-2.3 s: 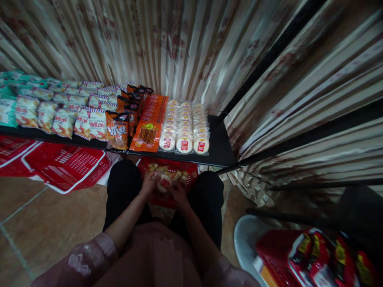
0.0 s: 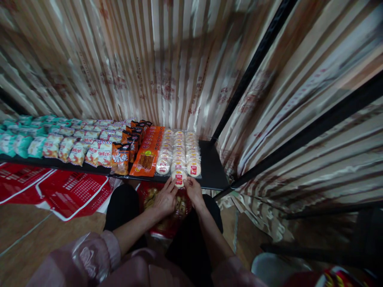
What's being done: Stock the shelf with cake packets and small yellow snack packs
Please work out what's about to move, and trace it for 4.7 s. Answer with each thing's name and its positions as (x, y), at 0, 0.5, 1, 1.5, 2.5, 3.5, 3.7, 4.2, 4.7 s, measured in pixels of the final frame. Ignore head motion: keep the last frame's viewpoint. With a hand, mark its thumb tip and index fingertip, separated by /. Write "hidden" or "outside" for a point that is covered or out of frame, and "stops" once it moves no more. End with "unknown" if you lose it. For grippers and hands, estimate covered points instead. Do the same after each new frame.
round white cake packet with red label: (179, 178) (178, 176) (178, 174) (178, 174) (178, 171) stops
left hand: (173, 198)/(181, 188) (172, 195)/(179, 185) (172, 195)/(179, 184) (173, 195)/(179, 183) (180, 182)/(179, 181) (178, 176)/(178, 176) (178, 175)/(178, 176) (180, 178)/(179, 178) (178, 182)/(180, 175)
right hand: (184, 179)/(183, 179) (183, 177)/(183, 178) (185, 178)/(185, 176) (188, 180)/(186, 176) (187, 174)/(193, 163) (186, 173)/(192, 163) unknown

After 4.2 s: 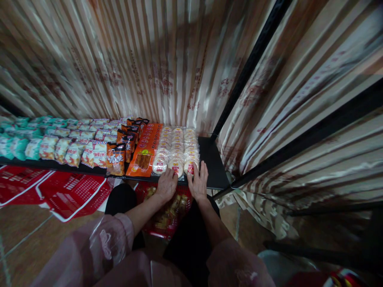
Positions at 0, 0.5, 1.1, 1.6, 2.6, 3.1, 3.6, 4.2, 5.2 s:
left hand: (176, 178)/(176, 178) (175, 183)/(177, 175) (176, 184)/(179, 174) (190, 178)/(196, 168) (190, 174)/(194, 166) stops
right hand: (189, 174)/(193, 163) (190, 176)/(190, 166) (190, 176)/(191, 166) (203, 169)/(205, 160) (186, 146)/(189, 141) (185, 142)/(188, 136) (185, 142)/(187, 136) (184, 137)/(189, 130) (184, 135)/(187, 131)

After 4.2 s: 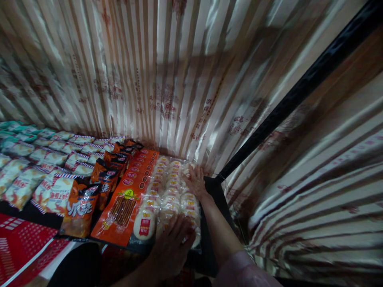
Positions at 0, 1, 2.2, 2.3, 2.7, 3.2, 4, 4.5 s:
left hand: (190, 252)/(196, 233) (189, 253)/(196, 233) (190, 251)/(195, 235) (189, 251)/(195, 235) (188, 251)/(192, 232) (169, 277)/(173, 251) (163, 279)/(169, 252) (146, 263)/(146, 237)
right hand: (184, 176)/(190, 166) (183, 173)/(188, 166) (190, 199)/(190, 187) (190, 199)/(190, 187) (195, 207)/(198, 192) (184, 235)/(188, 215) (172, 249)/(175, 225) (167, 250)/(167, 228)

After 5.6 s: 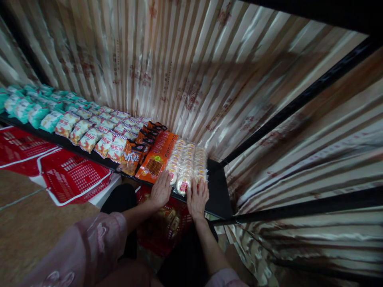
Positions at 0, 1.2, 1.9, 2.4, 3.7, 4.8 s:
left hand: (169, 187)/(170, 175) (173, 175)/(169, 163) (173, 175)/(168, 163) (176, 195)/(181, 185) (169, 212)/(175, 206) (190, 244)/(198, 248)
right hand: (189, 189)/(193, 180) (190, 185)/(195, 177) (190, 185)/(195, 177) (193, 192)/(198, 183) (190, 202)/(199, 191) (203, 199)/(209, 193)

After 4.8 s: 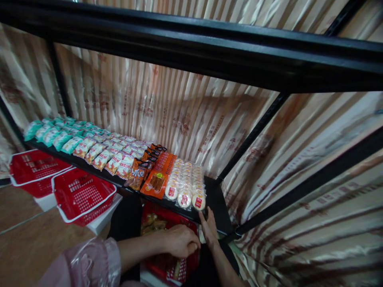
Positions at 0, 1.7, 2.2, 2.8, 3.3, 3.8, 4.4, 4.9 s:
left hand: (191, 249)/(199, 253) (176, 159)/(178, 162) unknown
right hand: (201, 212)/(208, 208) (192, 161)/(189, 162) (185, 159)/(183, 162) (183, 160)/(182, 162) (184, 159)/(182, 160) (183, 161)/(182, 162) stops

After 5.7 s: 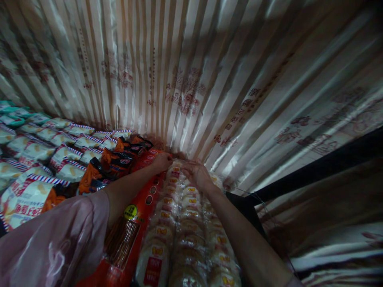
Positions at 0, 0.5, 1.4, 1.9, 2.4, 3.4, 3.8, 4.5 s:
left hand: (169, 162)/(172, 163) (170, 162)/(172, 163) (172, 167)/(171, 168) (169, 169)/(170, 170) (169, 169)/(171, 169) (165, 178)/(167, 178) stops
right hand: (182, 169)/(181, 173) (178, 174)/(179, 175) (181, 169)/(182, 173) (181, 176)/(180, 179) (177, 183)/(176, 185) (180, 179)/(178, 181) (177, 190)/(177, 195) (176, 190)/(175, 191)

